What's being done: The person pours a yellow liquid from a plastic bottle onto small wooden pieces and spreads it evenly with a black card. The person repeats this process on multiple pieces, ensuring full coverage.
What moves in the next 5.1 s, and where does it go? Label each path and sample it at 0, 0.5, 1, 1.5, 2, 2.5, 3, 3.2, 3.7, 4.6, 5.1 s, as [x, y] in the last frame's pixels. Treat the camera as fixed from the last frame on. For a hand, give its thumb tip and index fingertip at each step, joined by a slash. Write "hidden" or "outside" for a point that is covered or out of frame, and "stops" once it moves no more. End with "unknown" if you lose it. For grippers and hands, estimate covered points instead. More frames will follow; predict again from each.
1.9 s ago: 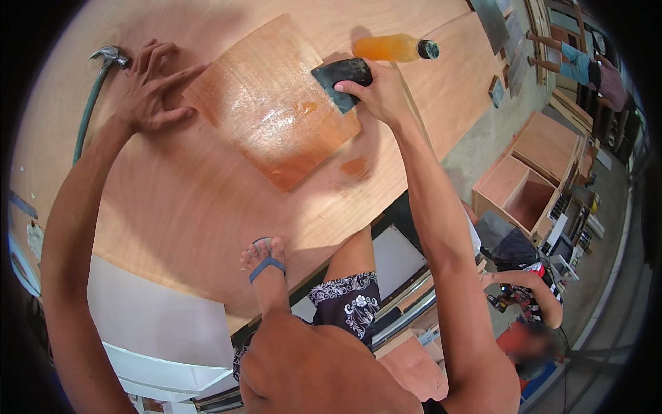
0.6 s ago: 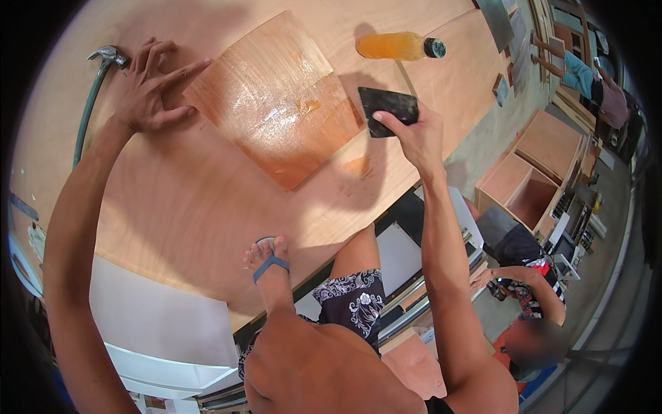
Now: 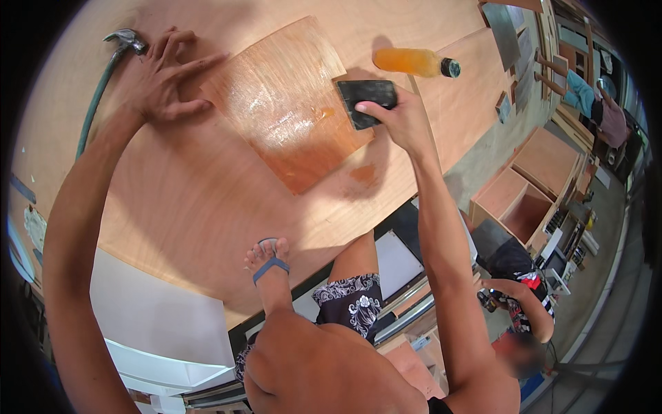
black spreader card: [365, 101] [369, 111] [386, 97] [384, 95] [364, 83] [336, 52] [355, 116] [345, 142] [361, 130] [354, 91] [339, 70]
right hand: [362, 103]/[368, 90] [362, 115]/[367, 101] [376, 98]/[382, 90] [371, 95]/[379, 89] [356, 86]/[367, 76] [329, 54]/[339, 39] [352, 126]/[364, 116] [345, 146]/[362, 140] [365, 135]/[371, 127] [349, 95]/[355, 84] [336, 70]/[342, 59]

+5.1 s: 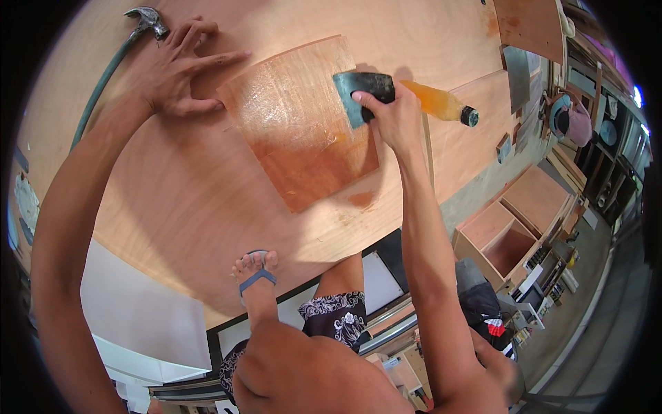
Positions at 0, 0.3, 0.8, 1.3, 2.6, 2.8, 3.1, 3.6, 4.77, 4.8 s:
black spreader card: [362, 94] [366, 79] [361, 137] [368, 90] [455, 76] [482, 98] [407, 122] [385, 122] [370, 46] [375, 38]
left hand: [215, 106]/[237, 50] [215, 104]/[239, 49] [215, 103]/[241, 48] [218, 102]/[242, 46] [217, 105]/[246, 54] [219, 105]/[245, 51] [215, 108]/[243, 54] [205, 109]/[238, 55] [218, 94]/[215, 64] [214, 95]/[212, 66]
right hand: [359, 95]/[366, 84] [356, 85]/[371, 77] [355, 138]/[366, 123] [366, 88]/[378, 82] [446, 81]/[455, 70] [478, 106]/[484, 92] [401, 126]/[410, 109] [379, 122]/[385, 113] [360, 57]/[362, 40] [364, 53]/[366, 36]

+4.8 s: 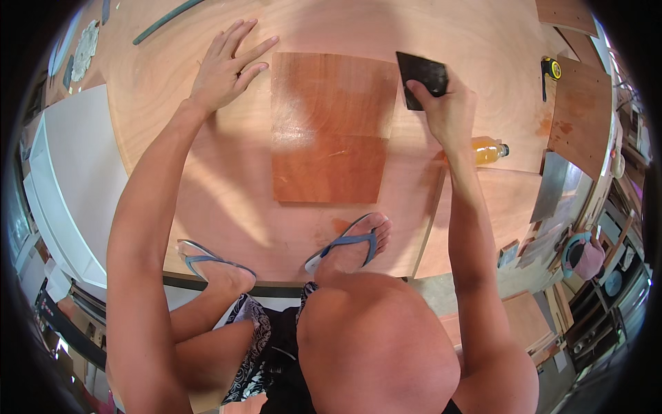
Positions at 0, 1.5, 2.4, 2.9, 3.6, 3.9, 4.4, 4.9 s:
black spreader card: [421, 78] [338, 96] [404, 86] [437, 71] [301, 80] [296, 96] [287, 162] [379, 158]
left hand: [264, 64]/[275, 39] [257, 59]/[271, 36] [257, 60]/[271, 36] [259, 61]/[272, 37] [268, 57]/[282, 38] [267, 55]/[280, 34] [261, 54]/[274, 32] [255, 49]/[266, 26]
right hand: [405, 87]/[414, 74] [352, 98]/[353, 86] [391, 87]/[401, 76] [420, 70]/[432, 63] [304, 87]/[298, 65] [298, 109]/[293, 81] [296, 165]/[299, 146] [390, 151]/[407, 133]

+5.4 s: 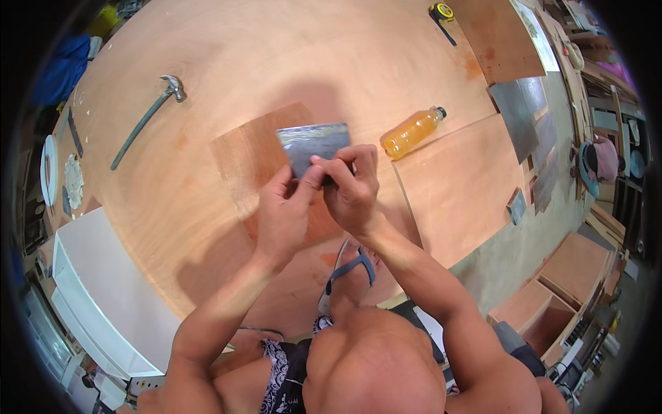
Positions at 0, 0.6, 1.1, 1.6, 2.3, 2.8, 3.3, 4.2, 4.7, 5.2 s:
black spreader card: [314, 148] [153, 128] [169, 147] [172, 146] [173, 140] [174, 140] [202, 104] [205, 100] [206, 98] [203, 103]
plastic bottle of yellow liquid: [413, 132] [411, 126] [365, 103] [285, 101] [218, 163] [214, 155] [225, 150] [228, 172] [228, 176] [218, 158]
left hand: [318, 168]/[321, 169] [154, 143]/[164, 139] [163, 160]/[175, 163] [164, 157]/[176, 163] [166, 150]/[177, 159] [166, 149]/[176, 159] [184, 119]/[196, 119] [191, 114]/[197, 106] [192, 115]/[196, 105] [191, 115]/[200, 113]
right hand: [322, 172]/[316, 160] [395, 123]/[421, 130] [373, 135]/[380, 98] [291, 73]/[283, 62] [209, 190]/[208, 175] [202, 181]/[205, 165] [211, 165]/[208, 147] [222, 187]/[210, 170] [221, 192]/[211, 174] [209, 188]/[202, 163]

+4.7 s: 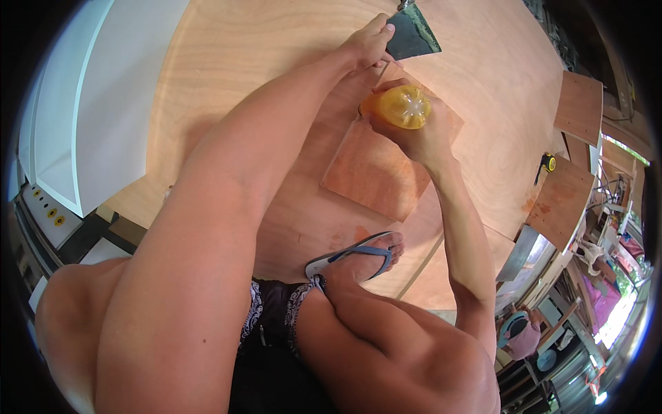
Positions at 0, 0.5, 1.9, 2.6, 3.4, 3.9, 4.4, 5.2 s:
black spreader card: [412, 34] [408, 35] [376, 7] [442, 40] [415, 31] [413, 31] [415, 27] [422, 35]
plastic bottle of yellow liquid: [398, 108] [420, 93] [431, 65] [472, 89] [424, 61] [433, 61] [425, 58] [447, 64]
left hand: [391, 28]/[393, 25] [391, 28]/[392, 33] [362, 11]/[371, 14] [428, 30]/[424, 27] [400, 25]/[393, 19] [401, 26]/[397, 20] [398, 24]/[395, 19] [399, 19]/[402, 7]
right hand: [375, 107]/[387, 89] [380, 96]/[399, 75] [401, 67]/[415, 61] [449, 77]/[457, 80] [395, 60]/[409, 60] [398, 64]/[410, 58] [395, 61]/[408, 58] [408, 63]/[424, 60]

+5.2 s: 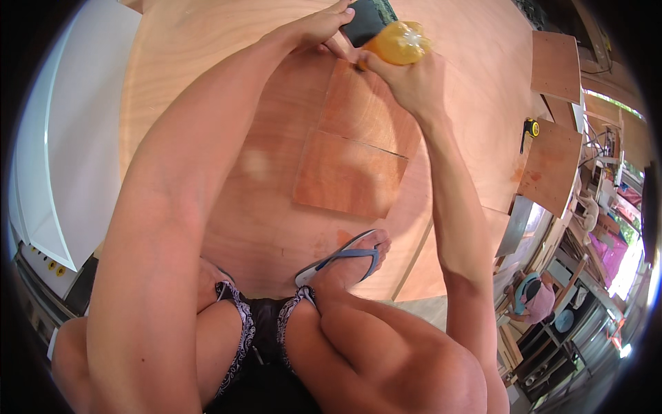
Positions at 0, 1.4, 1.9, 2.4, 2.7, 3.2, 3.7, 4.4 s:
black spreader card: [370, 20] [365, 28] [366, 27] [363, 26] [363, 26] [363, 23] [358, 25] [355, 29]
plastic bottle of yellow liquid: [395, 46] [395, 75] [412, 80] [395, 85] [400, 82] [397, 86] [462, 97] [435, 80]
left hand: [341, 9]/outside [344, 16]/[347, 9] [345, 17]/[350, 17] [344, 17]/[349, 17] [342, 14]/[347, 15] [340, 16]/[346, 20] [338, 14]/[342, 23] [336, 17]/[340, 27]
right hand: [353, 54]/[370, 46] [371, 79]/[385, 71] [379, 90]/[392, 80] [373, 95]/[386, 81] [377, 90]/[388, 80] [379, 92]/[389, 79] [446, 96]/[447, 96] [407, 85]/[415, 77]

